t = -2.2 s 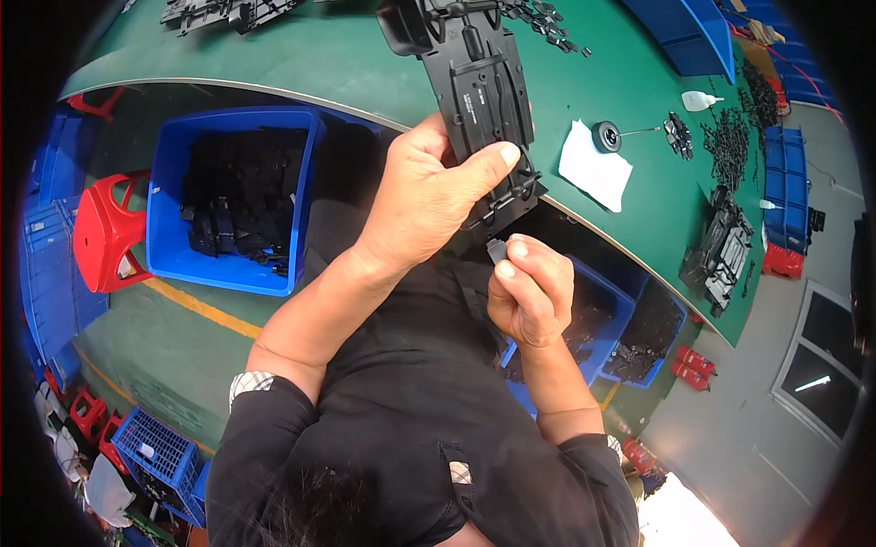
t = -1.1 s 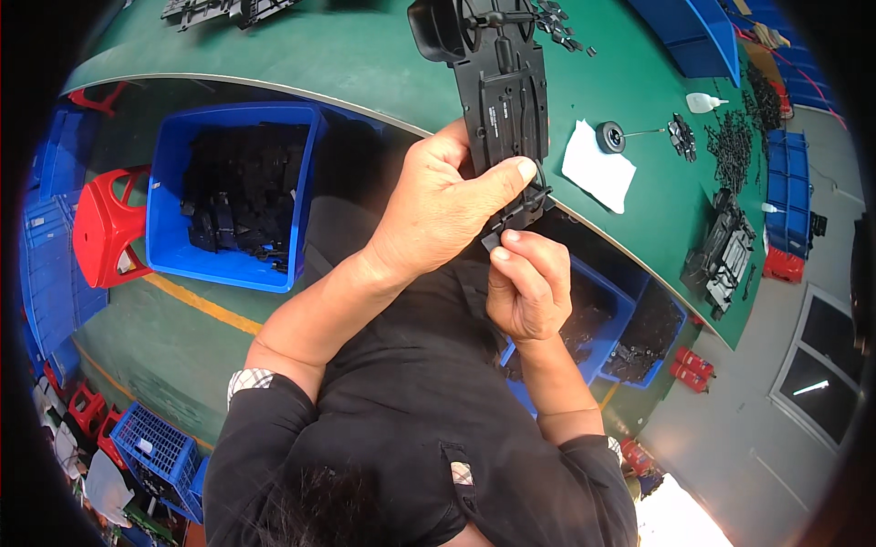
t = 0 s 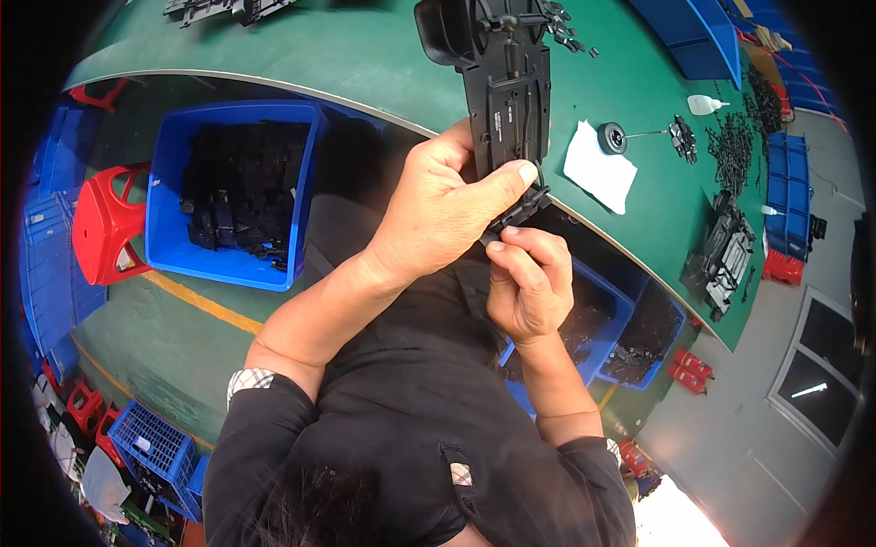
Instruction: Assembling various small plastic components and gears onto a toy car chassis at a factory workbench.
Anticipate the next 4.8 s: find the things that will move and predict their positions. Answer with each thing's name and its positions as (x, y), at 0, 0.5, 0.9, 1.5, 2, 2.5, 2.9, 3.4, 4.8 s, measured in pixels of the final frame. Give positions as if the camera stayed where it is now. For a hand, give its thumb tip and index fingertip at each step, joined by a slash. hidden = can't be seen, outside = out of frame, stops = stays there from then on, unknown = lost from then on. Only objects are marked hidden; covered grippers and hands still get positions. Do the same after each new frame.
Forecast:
black toy car chassis: (508, 115) (507, 118) (474, 104) (393, 79) (394, 81) (395, 83) (394, 83) hidden (451, 126)
small black plastic tab: hidden hidden hidden hidden (542, 17) (590, 189) (600, 184) (606, 173) (604, 190)
left hand: (524, 169)/(533, 132) (523, 172)/(530, 133) (496, 143)/(502, 104) (416, 95)/(427, 71) (418, 97)/(430, 74) (416, 90)/(424, 67) (416, 88)/(424, 67) unknown
right hand: (487, 247)/(496, 246) (483, 249)/(490, 247) (508, 240)/(532, 223) (533, 28)/(539, 22) (552, 25)/(558, 19) (597, 196)/(599, 179) (607, 190)/(610, 180) (614, 181)/(617, 168) (617, 202)/(611, 179)

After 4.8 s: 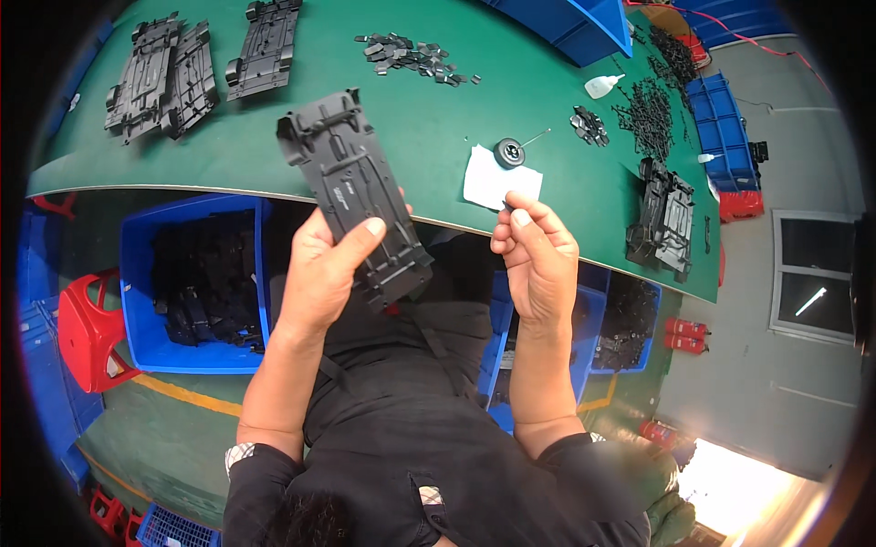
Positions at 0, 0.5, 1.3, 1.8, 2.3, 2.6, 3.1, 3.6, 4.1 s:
black toy car chassis: (356, 196) (417, 231) (436, 235) (437, 235) (439, 237) (443, 237) (430, 240) (406, 245) (405, 245)
small black plastic tab: (508, 206) (481, 198) (478, 209) (479, 210) (485, 212) (485, 213) (468, 212) hidden hidden
left hand: (380, 220)/(389, 194) (433, 274)/(445, 245) (439, 289)/(448, 265) (441, 286)/(448, 267) (438, 287)/(439, 273) (439, 290)/(439, 280) (436, 290)/(444, 274) (422, 288)/(432, 259) (424, 286)/(434, 264)
right hand: (521, 213)/(513, 194) (481, 214)/(491, 199) (475, 226)/(488, 216) (478, 226)/(490, 216) (485, 225)/(489, 217) (484, 228)/(489, 219) (468, 226)/(480, 213) (439, 233)/(463, 208) (439, 222)/(453, 203)

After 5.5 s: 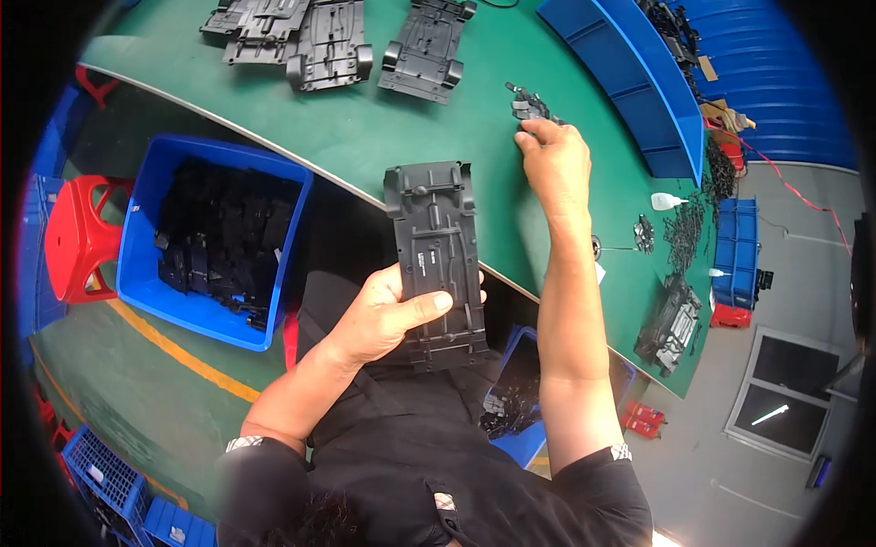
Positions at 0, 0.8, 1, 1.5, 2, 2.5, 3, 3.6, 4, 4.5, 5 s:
black toy car chassis: (438, 260) (461, 288) (481, 296) (491, 299) (481, 291) (482, 290) (489, 293) (497, 302) (507, 306) (511, 306) (497, 303)
small black plastic tab: hidden (553, 256) (568, 275) (587, 284) (582, 272) (575, 271) (603, 282) (559, 302) (549, 320) (541, 324) (586, 280)
left hand: (450, 297)/(465, 270) (476, 321)/(490, 290) (493, 330)/(504, 302) (499, 334)/(508, 306) (494, 329)/(499, 298) (494, 326)/(503, 299) (499, 330)/(507, 302) (506, 341)/(517, 316) (509, 345)/(521, 324) (509, 347)/(521, 329) (500, 343)/(512, 325)
right hand: (523, 135)/(528, 126) (563, 260)/(561, 239) (571, 285)/(574, 263) (587, 291)/(596, 277) (587, 281)/(589, 270) (584, 278)/(583, 269) (603, 289)/(611, 282) (561, 314)/(571, 298) (546, 324)/(560, 327) (537, 328)/(554, 332) (591, 282)/(597, 271)

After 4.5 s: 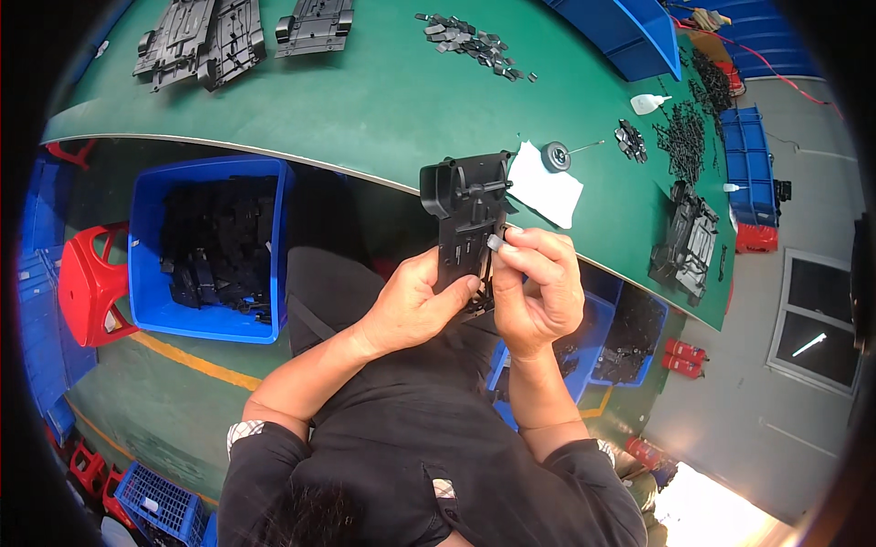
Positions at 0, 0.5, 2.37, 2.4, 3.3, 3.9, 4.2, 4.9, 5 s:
small black plastic tab: (494, 242) (565, 194) (467, 249) stops
left hand: (474, 280)/(486, 257) (463, 276)/(476, 256) (475, 284)/(484, 255) (475, 284)/(484, 255) (474, 286)/(477, 265) (462, 284)/(468, 264) stops
right hand: (494, 250)/(508, 248) (571, 196)/(575, 183) (459, 266)/(472, 260) (459, 266)/(471, 260) (461, 265)/(474, 259) (462, 262)/(474, 256) stops

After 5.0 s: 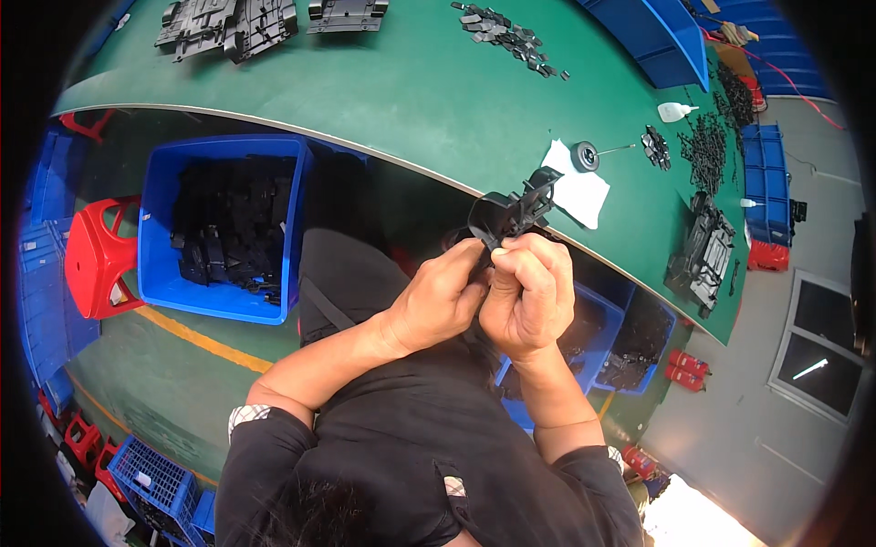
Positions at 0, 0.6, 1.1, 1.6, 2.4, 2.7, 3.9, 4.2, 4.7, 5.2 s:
black toy car chassis: (504, 230) (491, 233) (502, 216) (688, 291) (657, 297) (662, 294) (722, 257) (751, 290) (728, 286) (722, 271)
left hand: (483, 277)/(492, 257) (494, 281)/(505, 253) (505, 278)/(517, 241) (639, 330)/(649, 304) (610, 311)/(619, 299) (610, 307)/(621, 280) (456, 111)/(454, 92) (457, 114)/(455, 95) (448, 109)/(446, 94) (457, 114)/(454, 99)
right hand: (496, 250)/(504, 246) (500, 253)/(518, 238) (536, 284)/(541, 259) (637, 326)/(642, 320) (616, 329)/(623, 324) (622, 327)/(629, 322) (691, 278)/(691, 271) (728, 304)/(728, 299) (715, 299)/(715, 296) (721, 300)/(715, 300)

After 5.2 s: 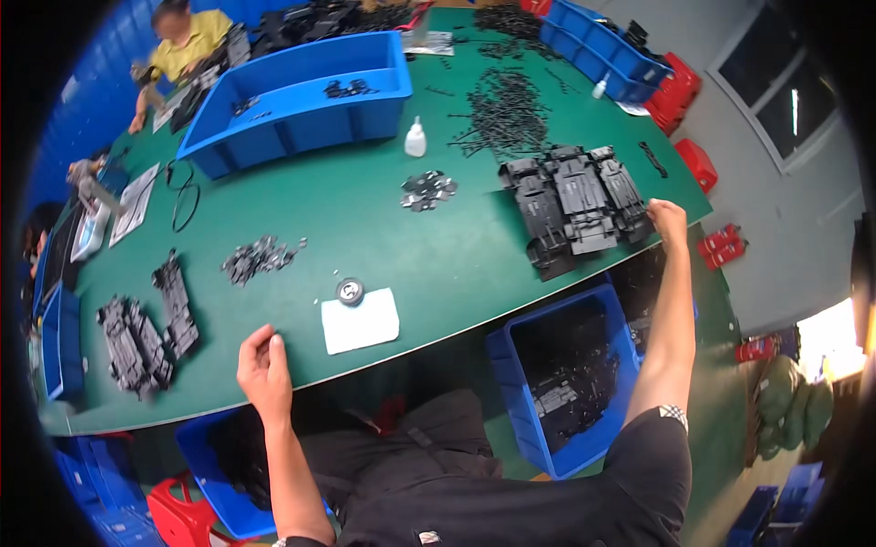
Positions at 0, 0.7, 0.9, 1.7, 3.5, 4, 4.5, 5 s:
black toy car chassis: (125, 349) (125, 349) (125, 349) (114, 337) (294, 417) (306, 420) (324, 427) (350, 453)
left hand: (274, 340)/(268, 329) (248, 372)/(239, 361) (191, 393)/(179, 384) (129, 342)/(97, 346) (322, 439)/(279, 403) (325, 442)/(287, 404) (329, 457)/(304, 409) (339, 480)/(341, 422)
right hand: (651, 200)/(648, 205) (427, 200)/(432, 180) (423, 197)/(426, 185) (446, 183)/(447, 173) unknown

